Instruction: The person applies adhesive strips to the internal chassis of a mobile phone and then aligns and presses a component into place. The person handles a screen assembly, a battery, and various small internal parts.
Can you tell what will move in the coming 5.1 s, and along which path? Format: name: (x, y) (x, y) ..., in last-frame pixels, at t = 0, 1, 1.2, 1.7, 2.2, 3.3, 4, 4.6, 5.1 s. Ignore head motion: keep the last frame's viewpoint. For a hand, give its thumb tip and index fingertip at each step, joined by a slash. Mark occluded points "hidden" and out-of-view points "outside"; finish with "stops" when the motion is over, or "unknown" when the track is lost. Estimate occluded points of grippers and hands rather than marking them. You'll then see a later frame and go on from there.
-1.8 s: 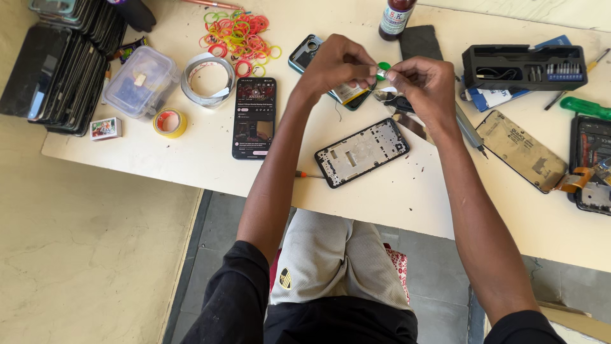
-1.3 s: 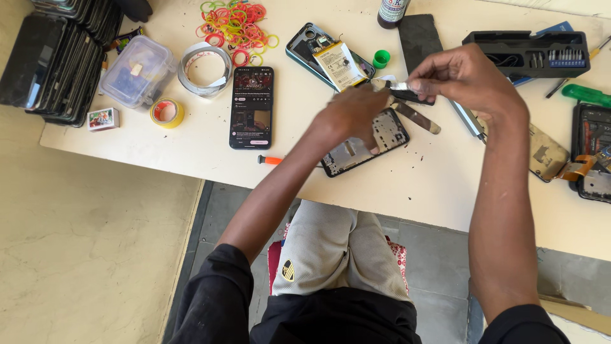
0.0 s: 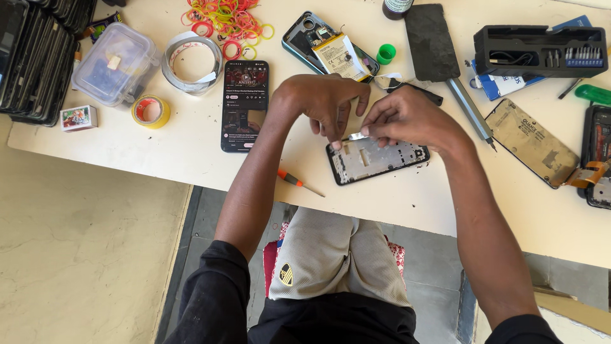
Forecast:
silver foil adhesive strip: (355, 138) (369, 137) (370, 137) (380, 137) (383, 135) (389, 133) stops
left hand: (333, 147)/(354, 111) (353, 137)/(362, 132) (361, 138)/(362, 131) (357, 141)/(358, 132) (358, 140)/(359, 130) (358, 140)/(359, 131) (373, 138)/(363, 122) (385, 131)/(385, 122) (386, 134)/(386, 123)
right hand: (367, 135)/(366, 133) (378, 139)/(379, 133) (378, 141)/(380, 134) (397, 132)/(398, 126) (406, 131)/(410, 120) (421, 128)/(428, 119) stops

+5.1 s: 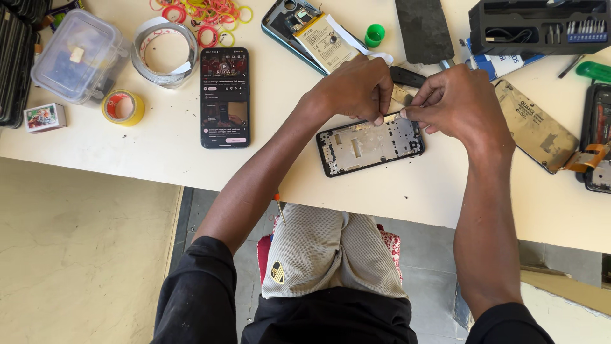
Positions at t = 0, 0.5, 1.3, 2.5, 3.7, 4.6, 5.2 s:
small orange screwdriver: (278, 199) (278, 199) (402, 71) (398, 56) stops
white tape backing strip: (351, 39) (351, 39) (351, 39) (351, 39) (351, 39) (408, 36) (385, 46)
left hand: (378, 122)/(378, 110) (369, 121)/(368, 110) (376, 52)/(377, 53) (399, 116)/(397, 104) (426, 68)/(415, 68) (394, 17)/(397, 17) (353, 40)/(354, 32)
right hand: (412, 114)/(418, 104) (299, 203)/(309, 188) (422, 73)/(431, 68) (420, 119)/(424, 108) (425, 84)/(426, 67) (427, 48)/(437, 23) (425, 52)/(423, 44)

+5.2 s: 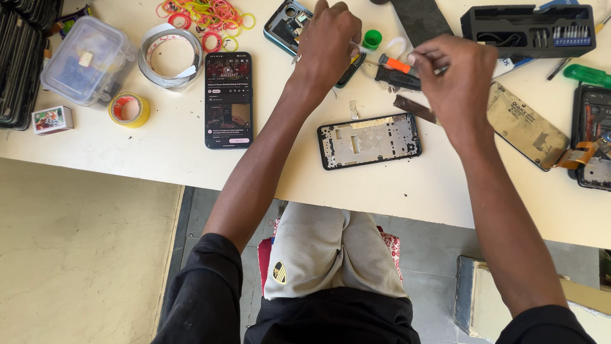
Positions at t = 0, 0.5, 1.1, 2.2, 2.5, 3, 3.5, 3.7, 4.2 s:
silver foil adhesive strip: hidden hidden hidden hidden hidden (151, 25) (200, 16) (224, 32) (183, 44)
white tape backing strip: (382, 50) (421, 48) (422, 30) (402, 35) stops
silver foil tape roll: (171, 56) (171, 56) (171, 56) (171, 56) (155, 40) (156, 49) (162, 51) (157, 61) (143, 63)
left hand: (352, 48)/(352, 39) (378, 36)/(391, 23) (344, 14)/outside (112, 26)/(94, 17) (108, 50)/(110, 32) (134, 36)/(132, 24) (156, 26)/(142, 17) (161, 33)/(157, 23) (178, 44)/(172, 34)
right hand: (420, 57)/(418, 49) (448, 22)/outside (454, 22)/outside (215, 49)/(203, 38) (161, 60)/(154, 47) (169, 31)/(168, 27) (206, 23)/(205, 13) (227, 35)/(227, 26) (177, 46)/(178, 29)

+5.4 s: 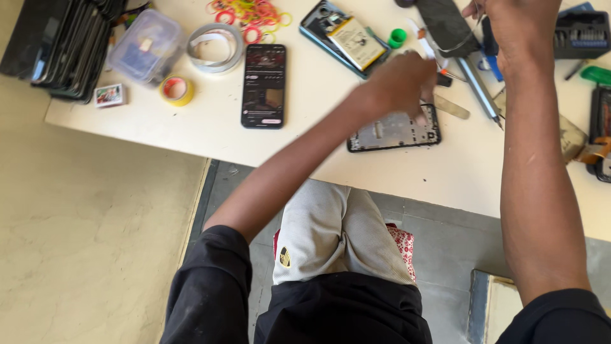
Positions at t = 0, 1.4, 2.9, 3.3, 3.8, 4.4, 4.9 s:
silver foil adhesive strip: hidden (426, 43) (377, 100) (379, 100) (395, 100) (415, 68) (415, 64)
left hand: (415, 119)/(421, 91) (365, 145)/(386, 93) (369, 94)/(382, 77) (370, 97)/(382, 77) (371, 96)/(382, 84) (402, 67)/(405, 52) (399, 56)/(403, 49)

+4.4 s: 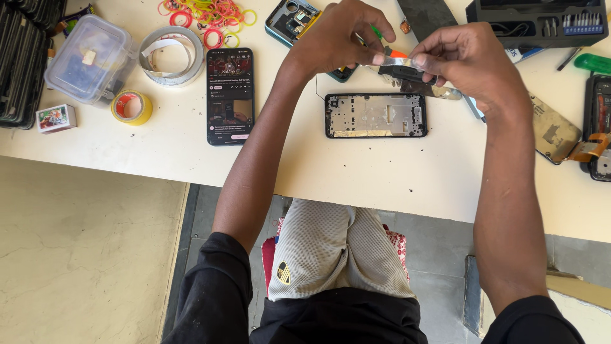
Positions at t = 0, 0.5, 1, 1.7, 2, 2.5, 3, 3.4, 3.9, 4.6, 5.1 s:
silver foil adhesive strip: (398, 61) (398, 57) (402, 46) (428, 33) (408, 38) (382, 1) (385, 3) outside (394, 8) (416, 25) (416, 21)
left hand: (383, 61)/(386, 43) (379, 49)/(384, 40) (387, 37)/(385, 27) (400, 16)/(404, 12) (376, 5)/(378, 0) outside outside outside outside (393, 9)/(400, 12) (398, 18)/(405, 13)
right hand: (414, 62)/(412, 56) (414, 66)/(410, 67) (385, 51)/(390, 32) (411, 26)/(417, 9) (317, 50)/(309, 46) (231, 55)/(225, 57) (232, 55)/(214, 52) (233, 58)/(215, 57) (244, 25)/(237, 20) (405, 25)/(412, 12) (408, 29)/(415, 17)

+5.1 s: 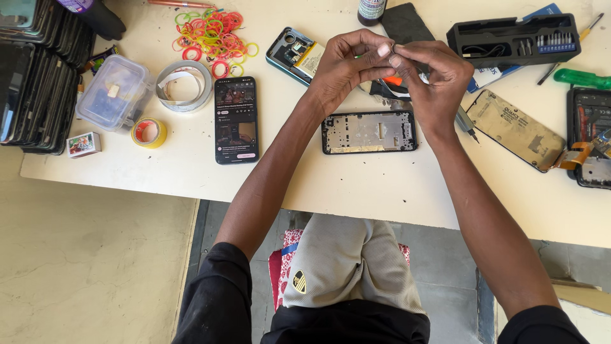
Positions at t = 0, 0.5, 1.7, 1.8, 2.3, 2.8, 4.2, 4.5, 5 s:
silver foil adhesive strip: (401, 53) (401, 53) (396, 73) (395, 73) (397, 73) (397, 74) (399, 62) stops
right hand: (394, 59)/(399, 50) (395, 58)/(399, 48) (404, 55)/(402, 59) (404, 54)/(401, 59) (405, 53)/(401, 58) (406, 51)/(399, 59) (392, 63)/(398, 59) stops

